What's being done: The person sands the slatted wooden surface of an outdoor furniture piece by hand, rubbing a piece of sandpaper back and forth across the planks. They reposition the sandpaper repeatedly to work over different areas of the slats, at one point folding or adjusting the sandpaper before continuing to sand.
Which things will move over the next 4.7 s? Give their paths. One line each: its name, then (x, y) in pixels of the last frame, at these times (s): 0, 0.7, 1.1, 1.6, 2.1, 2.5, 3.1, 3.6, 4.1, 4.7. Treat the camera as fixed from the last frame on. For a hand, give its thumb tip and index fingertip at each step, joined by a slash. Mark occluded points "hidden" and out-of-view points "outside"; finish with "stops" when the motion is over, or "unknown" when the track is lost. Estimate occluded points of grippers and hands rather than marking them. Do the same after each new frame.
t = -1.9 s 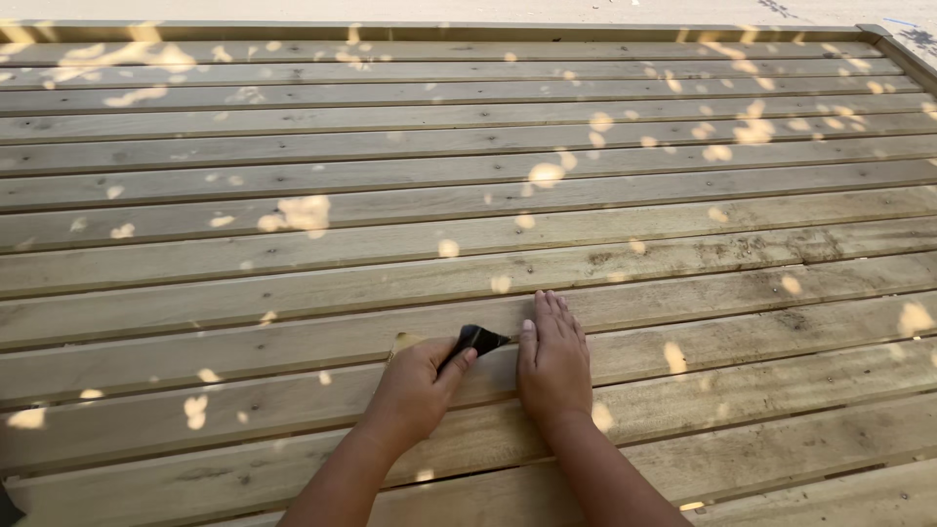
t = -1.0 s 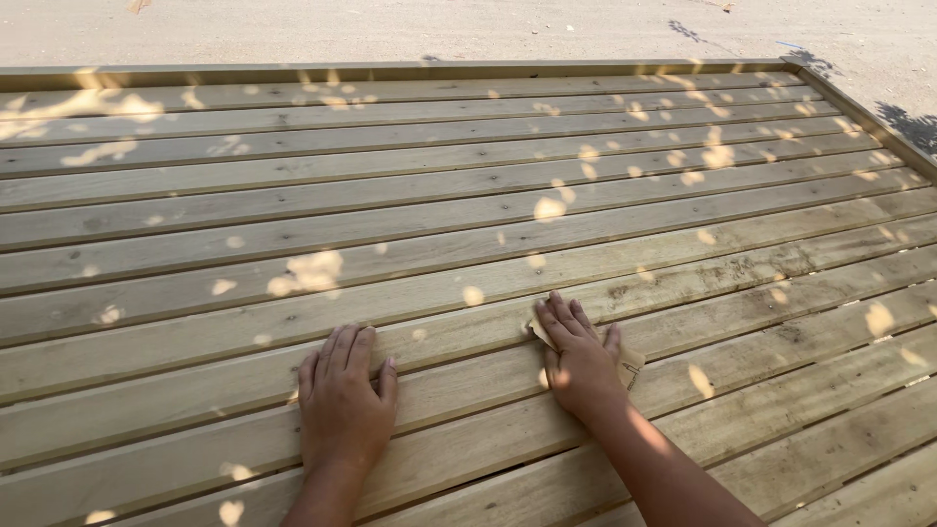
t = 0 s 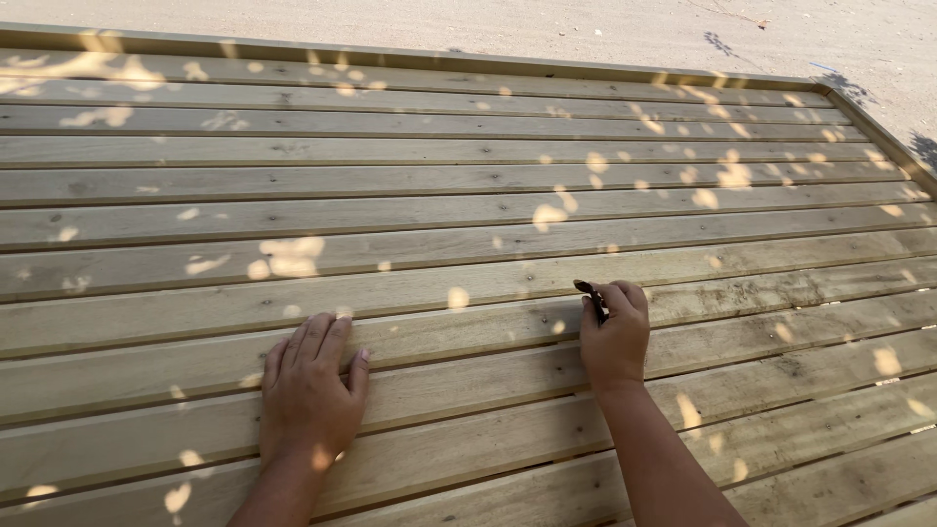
tan-backed sandpaper piece: (594, 300) (601, 325) (460, 335) (437, 315) (377, 339) (372, 365) (349, 349) (380, 377) (377, 376) (367, 392)
left hand: (361, 354)/(339, 318) (325, 371)/(315, 328) (249, 381)/(225, 339) (237, 376)/(211, 333) (235, 376)/(206, 333) (231, 378)/(202, 336) (243, 379)/(214, 335) (248, 379)/(218, 334) (251, 374)/(221, 332) (225, 378)/(214, 344)
right hand: (582, 306)/(588, 294) (561, 328)/(559, 299) (411, 354)/(396, 315) (387, 331)/(368, 293) (328, 365)/(297, 323) (324, 388)/(288, 350) (345, 382)/(331, 336) (311, 385)/(300, 356) (307, 381)/(296, 348) (296, 408)/(284, 375)

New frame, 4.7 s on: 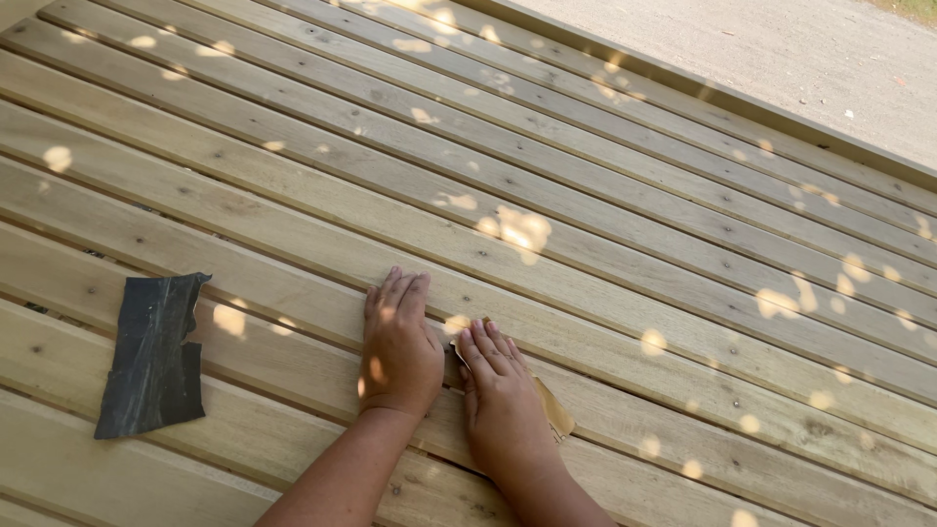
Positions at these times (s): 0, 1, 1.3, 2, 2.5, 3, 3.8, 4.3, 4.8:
tan-backed sandpaper piece: (533, 392) (483, 356) (502, 383) (494, 343) (529, 262) (529, 256) (466, 361) (493, 341) (547, 320)
left hand: (419, 309)/(422, 274) (420, 311)/(424, 279) (463, 335)/(448, 318) (494, 413)/(503, 346) (542, 319)/(549, 281) (537, 300)/(543, 263) (475, 412)/(493, 362) (496, 410)/(517, 357) (558, 380)/(569, 335)
right hand: (465, 371)/(464, 334) (497, 419)/(495, 368) (530, 397)/(561, 374) (511, 403)/(506, 395) (565, 396)/(590, 346) (571, 387)/(589, 337) (584, 473)/(645, 419) (580, 455)/(632, 400) (608, 419)/(642, 370)

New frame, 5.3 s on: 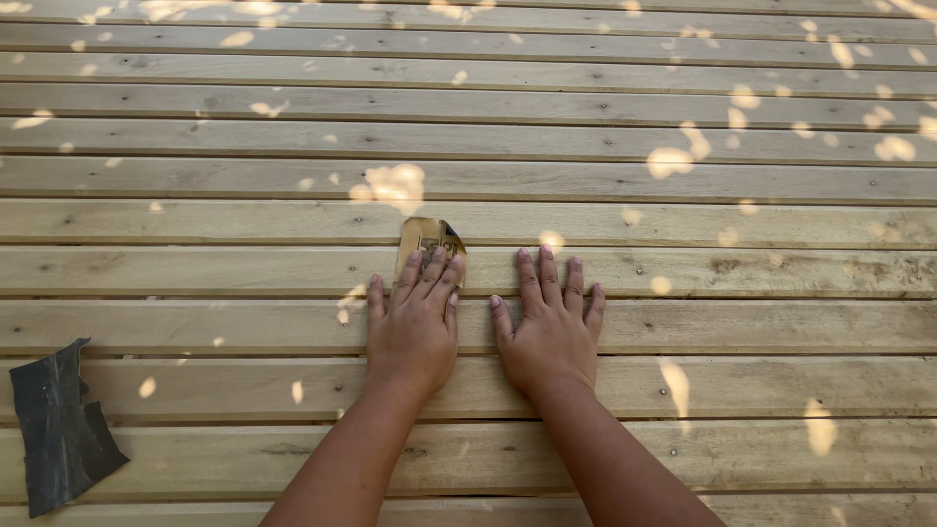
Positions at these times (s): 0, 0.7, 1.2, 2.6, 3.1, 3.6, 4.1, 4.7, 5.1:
tan-backed sandpaper piece: (429, 247) (441, 268) (338, 258) (591, 275) (628, 255) (641, 248) (640, 257) (490, 256) (508, 245)
left hand: (454, 300)/(457, 259) (462, 320)/(472, 277) (361, 304)/(367, 262) (600, 331)/(613, 293) (634, 305)/(648, 275) (645, 300)/(658, 273) (642, 309)/(655, 284) (511, 303)/(516, 272) (518, 291)/(529, 264)
right hand: (495, 300)/(525, 249) (498, 303)/(524, 252) (554, 335)/(585, 280) (626, 333)/(662, 296) (630, 330)/(659, 296) stops

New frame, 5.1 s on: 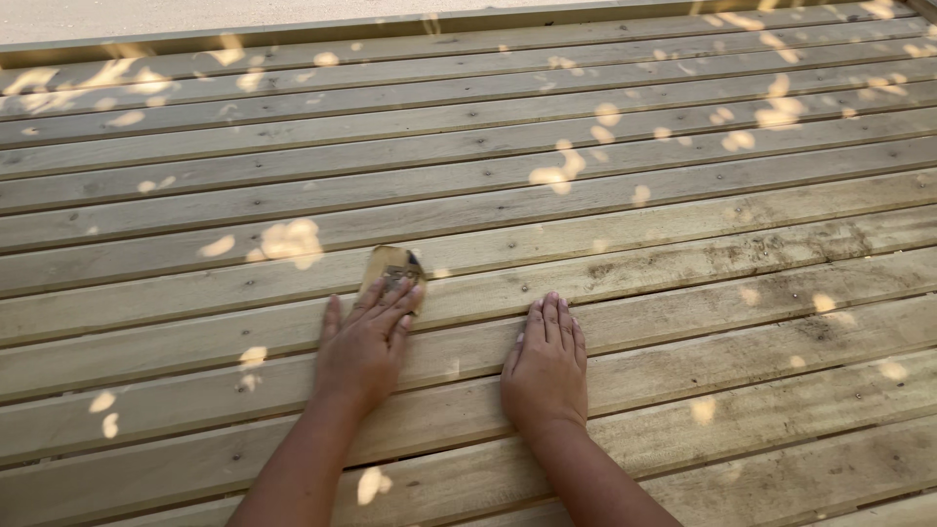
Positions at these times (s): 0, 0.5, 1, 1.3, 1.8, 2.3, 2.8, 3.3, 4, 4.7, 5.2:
tan-backed sandpaper piece: (392, 277) (480, 253) (495, 261) (487, 281) (390, 278) (493, 257) (195, 318) (412, 265) (506, 251) (479, 275) (313, 320)
left hand: (406, 319)/(418, 291) (496, 296)/(503, 267) (512, 306)/(522, 277) (505, 328)/(519, 293) (408, 326)/(417, 291) (512, 304)/(518, 273) (239, 339)/(242, 305) (430, 305)/(443, 280) (523, 290)/(534, 262) (500, 322)/(508, 295) (322, 372)/(346, 338)

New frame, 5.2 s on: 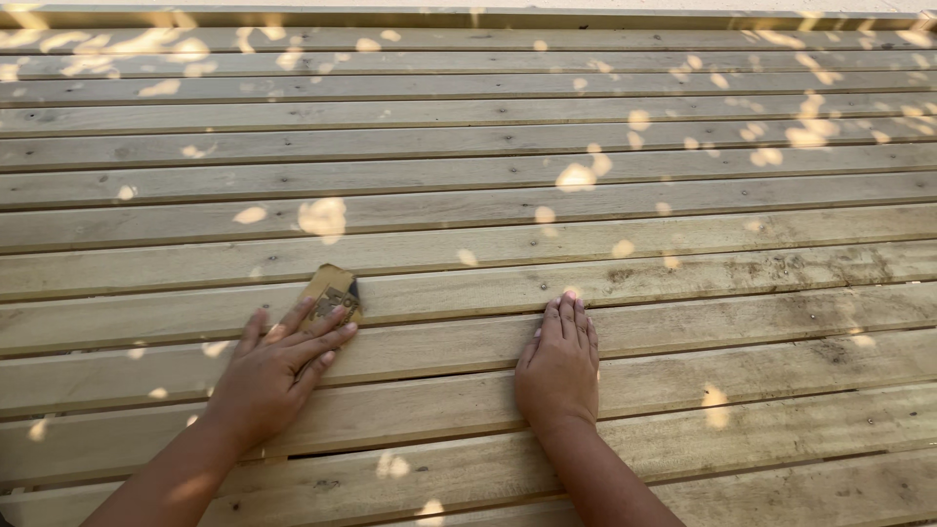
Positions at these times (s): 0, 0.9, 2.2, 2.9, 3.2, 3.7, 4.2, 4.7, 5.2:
tan-backed sandpaper piece: (328, 300) (381, 288) (486, 356) (518, 370) (529, 348) (522, 370) (520, 359) (532, 343) (545, 334)
left hand: (334, 353)/(359, 321) (381, 335)/(401, 316) (494, 419)/(512, 384) (528, 427)/(546, 389) (544, 399)/(557, 366) (543, 419)/(552, 383) (535, 416)/(544, 376) (548, 391)/(557, 357) (560, 393)/(566, 360)
right hand: (540, 331)/(559, 299) (540, 327)/(561, 297) (555, 400)/(598, 351) (567, 396)/(604, 354) stops

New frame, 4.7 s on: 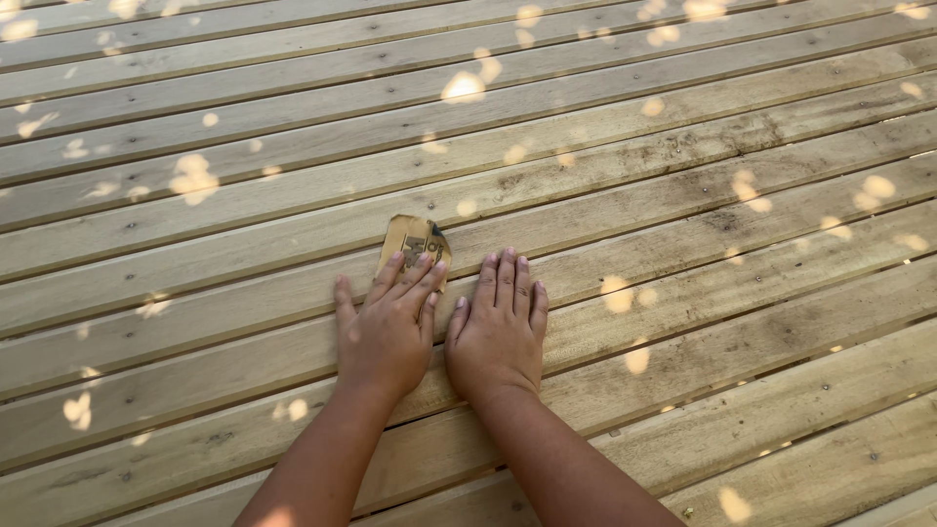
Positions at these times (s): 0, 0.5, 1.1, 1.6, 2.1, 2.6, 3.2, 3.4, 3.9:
tan-backed sandpaper piece: (413, 252) (430, 243) (260, 264) (100, 305) (331, 234) (340, 258) (277, 288) (411, 251) (321, 279)
left hand: (434, 295)/(444, 263) (451, 296)/(457, 265) (302, 295)/(299, 265) (132, 327)/(141, 300) (364, 272)/(365, 249) (376, 298)/(378, 274) (306, 318)/(294, 306) (433, 295)/(427, 278) (333, 320)/(332, 306)
right hand: (465, 299)/(497, 254) (465, 298)/(499, 254) (473, 292)/(503, 247) (477, 285)/(504, 241) stops

